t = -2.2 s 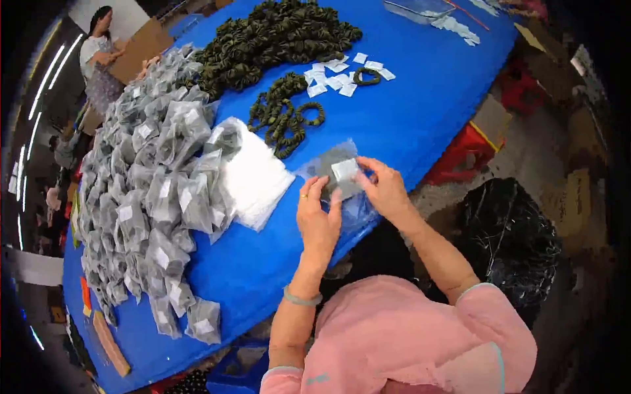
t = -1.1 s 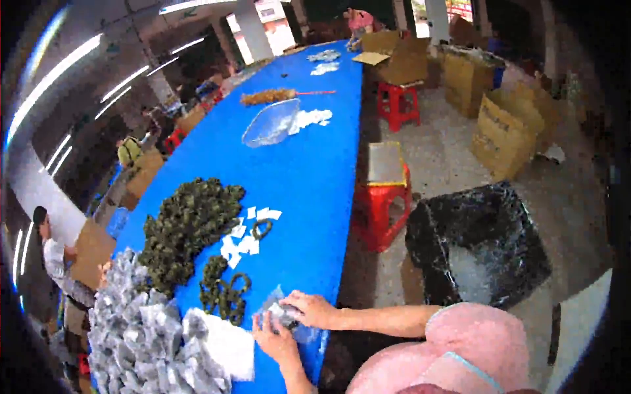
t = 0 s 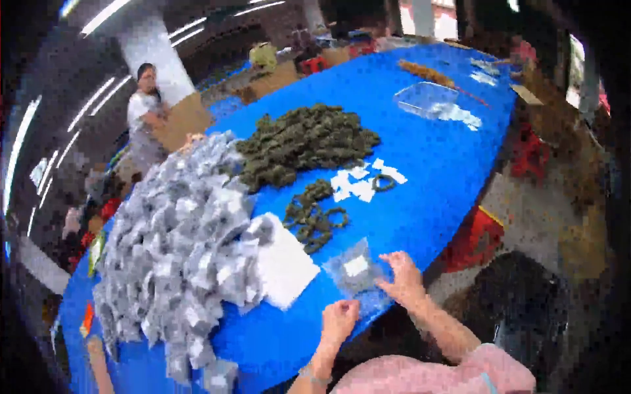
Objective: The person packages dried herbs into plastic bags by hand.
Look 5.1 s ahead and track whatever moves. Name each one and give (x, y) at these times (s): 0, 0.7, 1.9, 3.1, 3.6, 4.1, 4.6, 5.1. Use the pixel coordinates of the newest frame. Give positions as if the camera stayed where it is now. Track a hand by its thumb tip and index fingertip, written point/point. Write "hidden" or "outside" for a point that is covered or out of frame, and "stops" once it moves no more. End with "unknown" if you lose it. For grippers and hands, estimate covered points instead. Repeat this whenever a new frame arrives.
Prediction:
clear bag filled with green scrunchies: (355, 271) (352, 276) (361, 285) (366, 282) (185, 266) hidden hidden hidden
olive green scrunchie: (383, 182) (383, 182) (383, 182) (383, 182) (383, 182) (383, 175) (381, 176) (369, 223)
left hand: (352, 300)/(354, 310) (351, 303)/(358, 313) (344, 306)/(351, 319) (356, 292)/(325, 277) (182, 270)/(162, 273) (165, 275)/(148, 274) (186, 237)/(168, 228) (317, 253)/(315, 246)
right hand: (379, 273)/(381, 259) (361, 312)/(364, 312) (524, 260)/(527, 257) (374, 293)/(381, 264) (365, 219)/(364, 212) (361, 188)/(364, 186) (382, 184)/(383, 175) (377, 216)/(372, 211)

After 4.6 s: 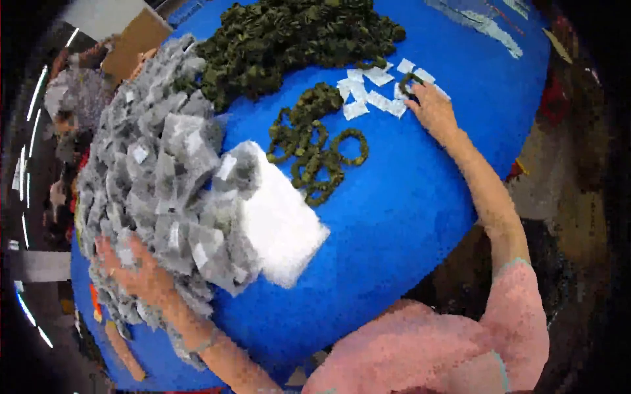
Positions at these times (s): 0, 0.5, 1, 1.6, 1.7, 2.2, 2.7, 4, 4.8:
olive green scrunchie: (412, 86) (399, 162) (391, 166) (449, 152) (441, 180) hidden hidden hidden hidden
bunch of olive green scrunchies: hidden hidden (287, 130) (371, 159) (395, 214) (392, 211) (399, 201) (362, 238) (340, 234)
small white sachet: hidden hidden (393, 171) (462, 145) (451, 157) (390, 215) hidden (358, 247) (339, 231)
clear plastic bag: hidden hidden hidden hidden hidden hidden (229, 210) (354, 212) (348, 248)
left hand: (131, 234)/(106, 232) (328, 216)/(325, 206) (277, 131)/(273, 123) (356, 186)/(362, 175) (379, 234)/(391, 221) (257, 237)/(256, 228) (256, 224)/(254, 227) (352, 280)/(346, 283) (343, 303)/(342, 308)
right hand: (414, 98)/(416, 86) (417, 156)/(408, 146) (394, 186)/(392, 165) (455, 169)/(448, 150) (449, 195)/(444, 175) (398, 239)/(387, 220) (411, 227)/(404, 208) (369, 264)/(357, 251) (371, 250)/(378, 222)

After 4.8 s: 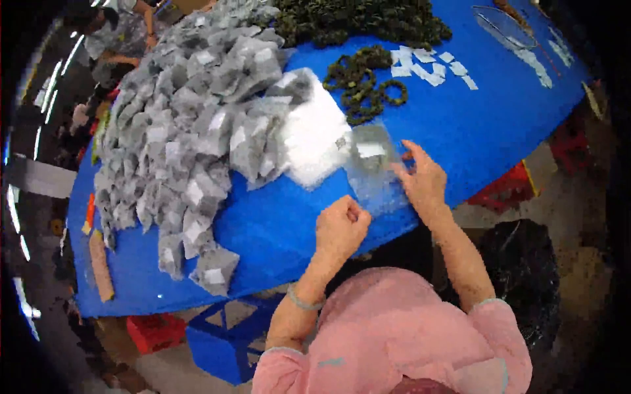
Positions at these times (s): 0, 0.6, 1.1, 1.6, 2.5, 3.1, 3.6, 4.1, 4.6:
bunch of olive green scrunchies: (371, 153) (375, 153) (378, 155) (391, 169) (387, 173) (239, 113) hidden hidden hidden
small white sachet: (371, 150) (377, 156) (378, 158) (391, 170) (386, 178) (256, 119) hidden hidden hidden
clear plastic bag: (375, 167) (378, 163) (381, 164) (390, 184) (383, 175) (238, 118) (234, 114) (220, 117) (220, 117)
right hand: (395, 172)/(406, 146) (382, 216)/(381, 212) (378, 213)/(378, 212) (559, 242)/(564, 232) (419, 177)/(417, 171) (432, 87)/(428, 82) (401, 87)/(398, 76) (400, 52)/(397, 40) (375, 62)/(372, 47)

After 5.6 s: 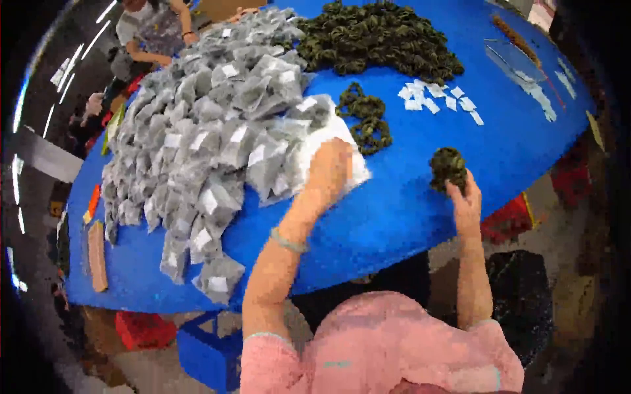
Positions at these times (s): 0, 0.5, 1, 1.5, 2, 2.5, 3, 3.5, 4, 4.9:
bunch of olive green scrunchies: (448, 169) (463, 178) (408, 236) (389, 220) (382, 188) (359, 181) (385, 175) (402, 177) stops
small white sachet: hidden hidden hidden hidden hidden (371, 176) (383, 169) (405, 175) stops
clear plastic bag: hidden hidden (395, 188) (386, 170) (383, 156) (362, 172) (391, 185) (404, 191) stops
left hand: (354, 157)/(351, 151) (314, 144)/(310, 144) (387, 217)/(387, 214) (373, 214)/(374, 208) (360, 204)/(357, 202) (370, 229)/(364, 226) (381, 186)/(369, 168) (390, 218)/(382, 229) (391, 219)/(390, 234) (391, 221)/(393, 235)
right hand: (445, 183)/(446, 163) (458, 191)/(460, 174) (423, 245)/(415, 219) (402, 229)/(394, 212) (395, 208)/(394, 187) (377, 196)/(371, 176) (412, 226)/(415, 208) (423, 203)/(431, 186) (395, 231)/(396, 226) (397, 233)/(398, 228)

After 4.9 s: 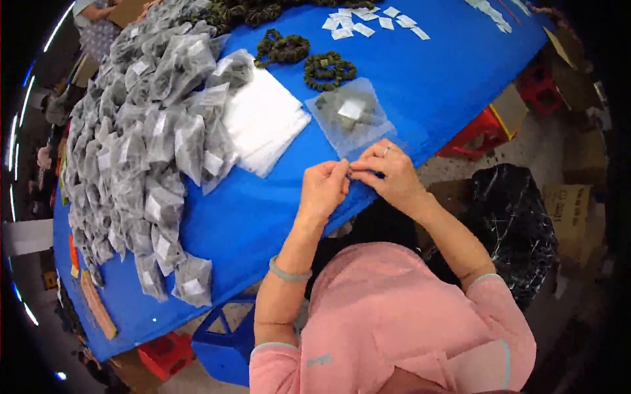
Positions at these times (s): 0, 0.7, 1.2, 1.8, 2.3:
bunch of olive green scrunchies: (348, 111) (366, 124) (373, 129) (377, 135) (361, 137)
small white sachet: (351, 109) (369, 122) (377, 130) (382, 138) (362, 141)
clear plastic bag: (351, 120) (368, 137) (371, 131) (378, 136) (363, 139)
left hand: (344, 163)/(353, 178) (328, 164)/(324, 152) (347, 162)/(346, 162) (354, 149)/(351, 159) (364, 137)/(332, 107)
right hand: (356, 174)/(356, 169) (529, 172)/(531, 159) (403, 154)/(403, 154) (416, 141)/(415, 143) (390, 125)/(382, 112)

